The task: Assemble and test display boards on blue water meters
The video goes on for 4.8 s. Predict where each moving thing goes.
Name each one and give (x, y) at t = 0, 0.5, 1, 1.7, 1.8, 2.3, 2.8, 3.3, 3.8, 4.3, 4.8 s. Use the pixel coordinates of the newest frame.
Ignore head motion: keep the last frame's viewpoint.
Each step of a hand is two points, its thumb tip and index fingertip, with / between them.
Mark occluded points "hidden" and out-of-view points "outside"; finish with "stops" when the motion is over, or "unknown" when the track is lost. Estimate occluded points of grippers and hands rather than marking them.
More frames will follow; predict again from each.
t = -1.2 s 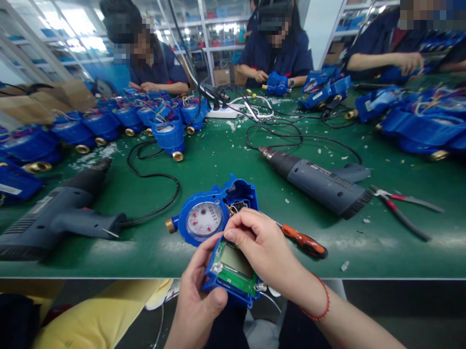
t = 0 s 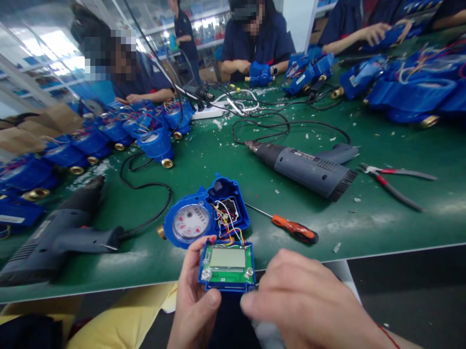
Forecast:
LCD display board in blue holder: (227, 266) (243, 258) (246, 255) (244, 258) (244, 259) (244, 257) (243, 259) (245, 256) (253, 249) stops
left hand: (219, 287)/(210, 241) (252, 286)/(219, 244) (255, 283)/(223, 241) (255, 283)/(218, 248) (255, 279)/(219, 247) (255, 275)/(220, 245) (253, 279)/(219, 247) (255, 283)/(222, 250) (248, 268)/(230, 258) (246, 266)/(228, 258) (237, 266)/(227, 271)
right hand: (276, 296)/(250, 296) (252, 280)/(251, 230) (258, 272)/(247, 229) (257, 283)/(246, 232) (258, 281)/(246, 232) (256, 279)/(247, 231) (250, 280)/(245, 234) (257, 270)/(251, 227) (268, 241)/(261, 222) (268, 239)/(259, 224) (260, 253)/(253, 221)

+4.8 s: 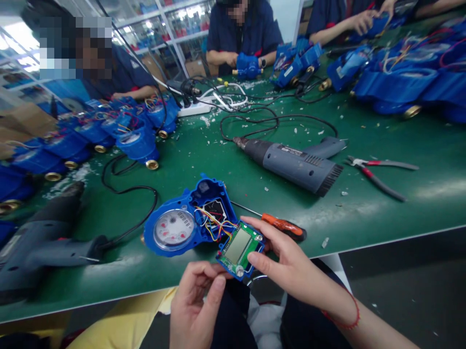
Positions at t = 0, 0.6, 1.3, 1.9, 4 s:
LCD display board in blue holder: (241, 251) (240, 256) (237, 261) (259, 251) hidden
left hand: (223, 271)/(214, 276) (216, 262)/(213, 260) (231, 282)/(228, 269) (251, 273)/(250, 259) unknown
right hand: (247, 255)/(241, 221) (244, 271)/(236, 225) (250, 249)/(239, 229) (250, 253)/(243, 235) (300, 166)/(287, 156)

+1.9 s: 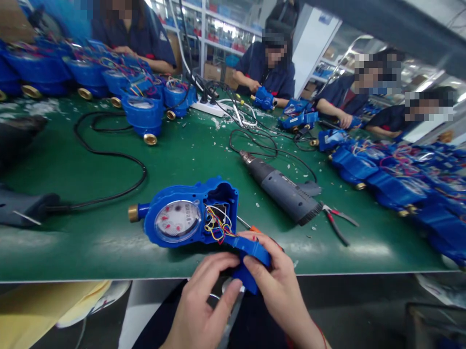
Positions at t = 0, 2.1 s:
right hand: (244, 257)/(240, 239) (287, 195)/(279, 184)

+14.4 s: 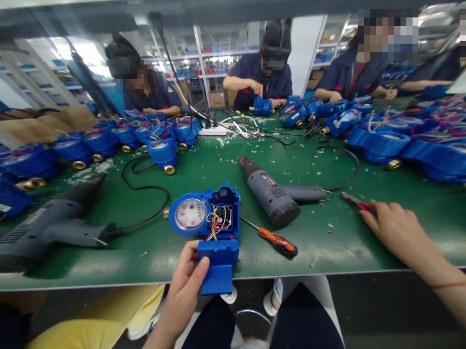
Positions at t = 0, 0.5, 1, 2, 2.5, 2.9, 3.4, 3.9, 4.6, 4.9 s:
LCD display board in blue holder: (218, 264) (214, 270) (209, 272) (204, 274) (204, 276) (200, 278) (199, 278) (201, 278) (194, 278) (200, 279)
red-handled cutting pliers: (360, 205) (281, 267) (258, 255) (251, 258) (252, 259) (253, 264) (252, 263) (247, 256) (246, 261) (243, 255)
left hand: (209, 253)/(205, 246) (211, 257)/(200, 252) (205, 257)/(194, 251) (205, 256)/(195, 251) (204, 255)/(196, 252) (201, 256)/(197, 250) (201, 256)/(196, 251) (200, 259)/(194, 254) (193, 254)/(192, 252) (198, 257)/(194, 253)
right hand: (364, 208)/(367, 210) (296, 272)/(281, 247) (277, 260)/(262, 237) (268, 261)/(255, 241) (269, 262)/(257, 243) (270, 269)/(253, 258) (272, 271)/(252, 261) (271, 257)/(258, 243) (268, 266)/(250, 261) (265, 258)/(245, 235)

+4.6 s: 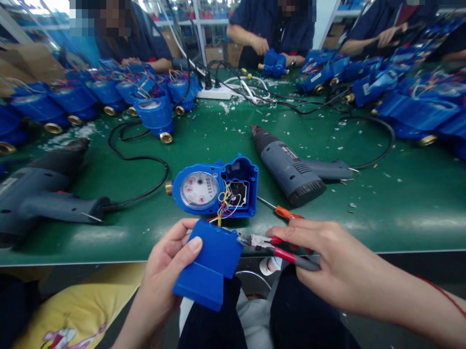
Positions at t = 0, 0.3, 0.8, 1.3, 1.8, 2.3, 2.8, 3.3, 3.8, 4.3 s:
LCD display board in blue holder: (210, 262) (217, 262) (217, 264) (210, 264) (206, 262) (203, 268) (203, 269) (207, 270) (213, 250) (219, 247)
red-handled cutting pliers: (273, 245) (275, 241) (254, 239) (253, 239) (255, 239) (250, 242) (248, 242) (247, 238) (269, 232) (251, 262)
left hand: (207, 236)/(203, 232) (214, 240)/(206, 233) (215, 245)/(206, 237) (209, 242)/(201, 234) (202, 242)/(202, 234) (201, 245)/(198, 237) (201, 246)/(197, 239) (204, 248)/(199, 240) (209, 249)/(198, 245) (216, 248)/(203, 247)
right hand: (292, 248)/(270, 241) (290, 241)/(268, 215) (276, 234)/(256, 214) (275, 232)/(252, 213) (273, 240)/(250, 233) (274, 239)/(246, 215) (274, 238)/(248, 216) (271, 236)/(252, 221) (286, 238)/(263, 212) (272, 280)/(259, 235)

